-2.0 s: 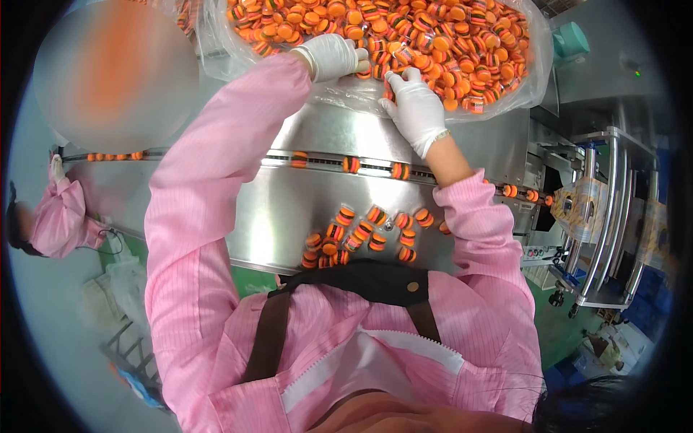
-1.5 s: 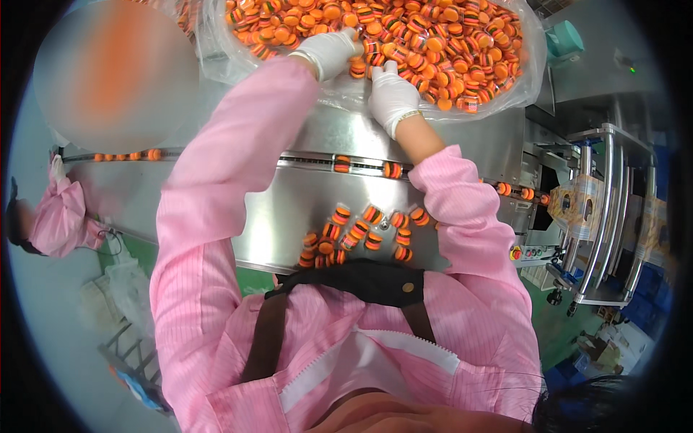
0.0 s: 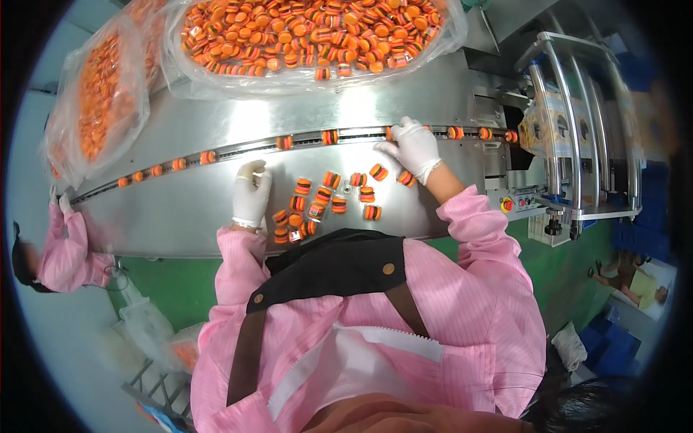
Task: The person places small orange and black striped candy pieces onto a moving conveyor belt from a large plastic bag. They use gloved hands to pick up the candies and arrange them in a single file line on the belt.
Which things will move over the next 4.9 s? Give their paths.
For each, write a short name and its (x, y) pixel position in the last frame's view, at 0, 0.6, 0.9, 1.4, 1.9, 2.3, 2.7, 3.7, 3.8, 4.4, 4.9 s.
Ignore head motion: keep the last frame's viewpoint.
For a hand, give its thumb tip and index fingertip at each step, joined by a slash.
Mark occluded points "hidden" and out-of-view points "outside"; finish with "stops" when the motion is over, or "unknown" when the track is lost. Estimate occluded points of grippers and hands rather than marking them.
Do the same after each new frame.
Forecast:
striped burger candy: (390, 133) (463, 131) (475, 133) (502, 134) hidden hidden hidden hidden hidden hidden hidden
striped burger candy: (406, 179) (406, 179) (406, 179) (407, 151) (415, 132) hidden hidden hidden hidden hidden hidden
striped burger candy: (302, 186) (302, 186) (302, 186) (331, 182) (220, 150) (211, 160) hidden hidden hidden hidden hidden
striped burger candy: hidden hidden hidden hidden hidden (322, 73) (316, 77) (279, 125) (270, 128) (290, 127) (337, 99)
striped burger candy: hidden hidden hidden hidden hidden hidden (229, 70) (206, 119) (213, 147) (250, 151) (250, 151)
striped burger candy: hidden hidden hidden hidden hidden hidden hidden hidden hidden (217, 67) (196, 80)
left hand: (267, 173)/(264, 165) (257, 178)/(256, 173) (299, 173)/(295, 159) (335, 187)/(336, 177) (218, 150)/(220, 144) (201, 155)/(193, 151) (231, 72)/(229, 66) (206, 118)/(211, 113) (215, 143)/(216, 140) (214, 73)/(219, 64) (207, 81)/(205, 75)
right hand: (383, 143)/(397, 138) (460, 137)/(468, 127) (465, 142)/(471, 131) (397, 160)/(404, 147) (419, 128)/(425, 118) (349, 93)/(348, 83) (320, 81)/(318, 71) (286, 144)/(288, 128) (280, 145)/(282, 134) (308, 143)/(315, 135) (328, 60)/(330, 50)

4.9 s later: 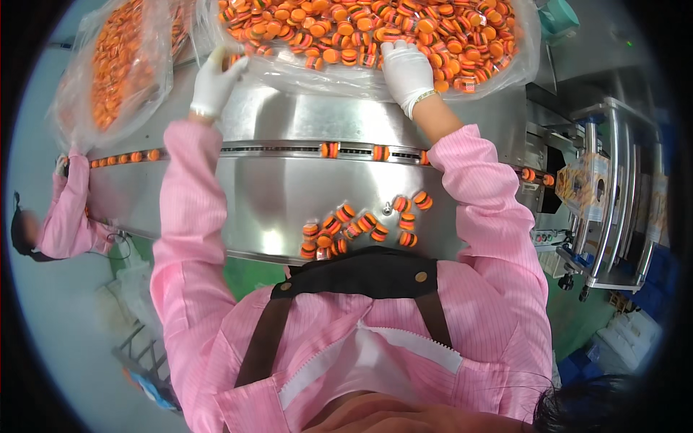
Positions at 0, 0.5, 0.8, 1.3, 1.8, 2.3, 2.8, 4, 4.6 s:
striped burger candy: (233, 61) (288, 149) (302, 149) (302, 149) (302, 149) (302, 149) (302, 149) hidden hidden
striped burger candy: (386, 54) (348, 142) (366, 152) (400, 155) (400, 155) (400, 155) (400, 155) hidden hidden
striped burger candy: hidden hidden (292, 36) (284, 59) (310, 149) (339, 150) (381, 152) hidden hidden
striped burger candy: hidden hidden hidden (400, 48) (384, 117) (398, 153) (434, 157) hidden hidden
striped burger candy: hidden hidden hidden hidden hidden (334, 48) (322, 61) (294, 189) (293, 181)
striped burger candy: (422, 200) (422, 200) (422, 200) (422, 200) (422, 200) hidden hidden (425, 185) (423, 193)
left hand: (244, 61)/(242, 53) (285, 126)/(272, 119) (303, 39)/(288, 33) (281, 56)/(283, 50) (306, 136)/(300, 124) (337, 56)/(326, 42) (324, 63)/(315, 53) (302, 187)/(294, 175) (301, 180)/(289, 168)
right hand: (386, 62)/(391, 51) (348, 147)/(351, 139) (372, 148)/(378, 140) (396, 63)/(409, 52) (380, 123)/(387, 108) (396, 175)/(401, 163) (379, 155)/(388, 150) (418, 191)/(423, 173) (416, 195)/(424, 176)

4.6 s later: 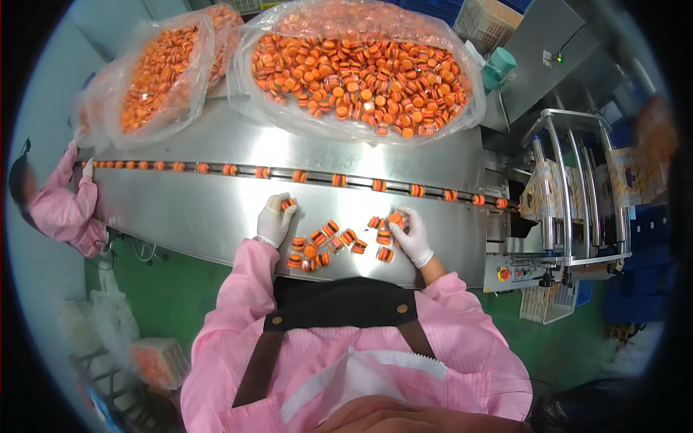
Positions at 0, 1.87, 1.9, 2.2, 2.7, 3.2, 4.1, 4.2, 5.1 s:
striped burger candy: hidden hidden hidden (333, 105) (339, 181) (326, 209) (310, 201) (297, 196) (295, 207)
left hand: (294, 207)/(286, 196) (304, 211)/(295, 204) (304, 211)/(295, 204) (304, 212)/(296, 204) (293, 198)/(274, 185) (307, 198)/(333, 196) (301, 188)/(314, 186) (288, 186)/(296, 181) (295, 199)/(298, 195)
right hand: (392, 226)/(398, 210) (329, 107)/(337, 106) (328, 108)/(337, 107) (328, 105)/(331, 107) (340, 184)/(343, 185) (319, 214)/(321, 200) (313, 208)/(308, 189) (319, 168)/(314, 153) (344, 104)/(344, 98)

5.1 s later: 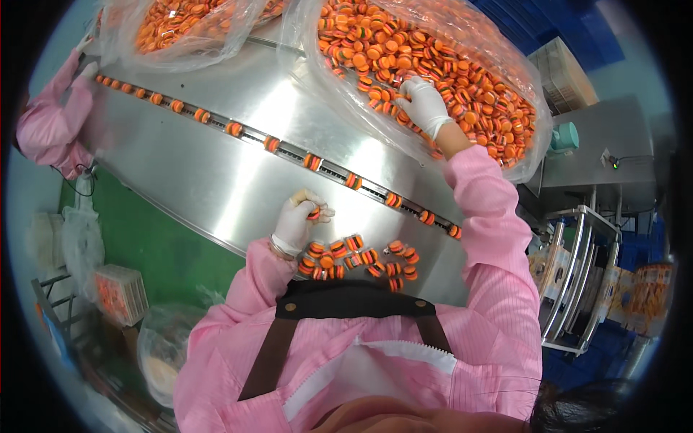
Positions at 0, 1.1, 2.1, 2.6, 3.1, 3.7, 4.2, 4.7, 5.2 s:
striped burger candy: (314, 213) (344, 297) (366, 303) (371, 291) (448, 259) (433, 272) stops
left hand: (315, 203)/(321, 201) (339, 260)/(360, 269) (358, 291)/(355, 276) (359, 281)/(354, 275) (355, 205)/(350, 187) (355, 16)/(355, 10) outside outside (366, 4)/outside
right hand: (400, 101)/(403, 94) (348, 282)/(348, 271) (373, 289)/(357, 281) (367, 283)/(356, 270) (434, 252)/(437, 242) (420, 269)/(428, 263) (422, 272)/(427, 267) stops

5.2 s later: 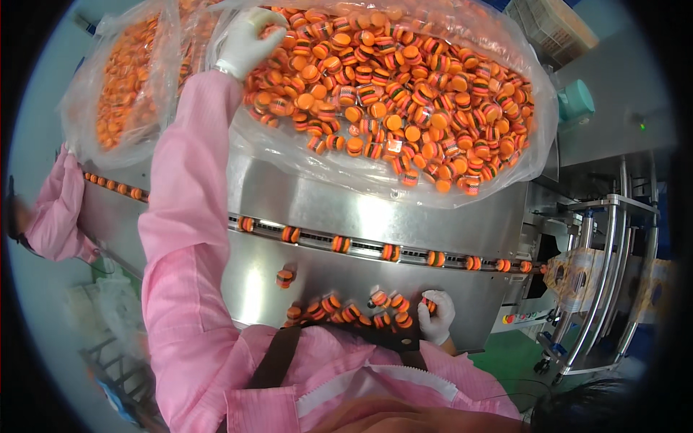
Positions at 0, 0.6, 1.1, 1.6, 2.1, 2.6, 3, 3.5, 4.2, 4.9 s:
striped burger candy: hidden hidden hidden (290, 67) (273, 207) (275, 271) (279, 276) stops
left hand: (284, 36)/(286, 24) (307, 61)/(307, 57) (282, 68)/(293, 62) (293, 71)/(293, 54) (287, 201)/(285, 181) (289, 265)/(285, 244) (257, 256)/(252, 239) (257, 260)/(255, 246) (259, 259)/(258, 247) (263, 261)/(259, 249)
right hand: (420, 304)/(426, 296) (420, 304)/(426, 296) (419, 303)/(426, 296) (417, 304)/(425, 297) (420, 292)/(425, 287) (416, 290)/(420, 284) (432, 281)/(438, 265) (468, 117)/(460, 112) (438, 59)/(443, 71) (431, 53)/(436, 66)

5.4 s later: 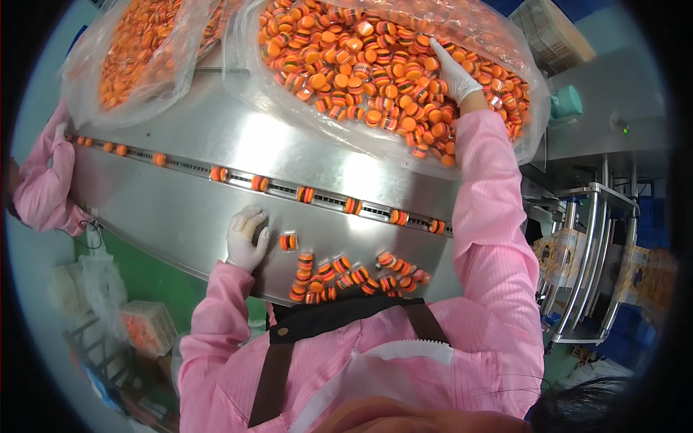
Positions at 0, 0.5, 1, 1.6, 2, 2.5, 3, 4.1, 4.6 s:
striped burger candy: (288, 241) (288, 241) (288, 241) (300, 245) (274, 190) (300, 192) (326, 193) stops
striped burger candy: hidden hidden hidden hidden (421, 56) (447, 177) (439, 221) hidden hidden
striped burger candy: hidden hidden hidden (392, 168) (392, 168) (392, 168) (392, 168) (458, 215) (437, 272)
striped burger candy: hidden hidden hidden (334, 131) (334, 131) (334, 131) (334, 131) (302, 187) (325, 194)
left hand: (265, 230)/(263, 217) (265, 231)/(263, 219) (275, 242)/(273, 222) (295, 252)/(304, 235) (270, 193)/(271, 180) (297, 168)/(290, 153) (313, 137)/(320, 108) (297, 193)/(302, 185) (341, 149)/(352, 128)
right hand: (432, 39)/(415, 50) (423, 42)/(409, 50) (395, 43)/(383, 45) (374, 67)/(381, 67) (403, 54)/(415, 51) (440, 176)/(447, 170) (430, 224)/(445, 203) (439, 194)/(434, 180) (412, 252)/(410, 242)

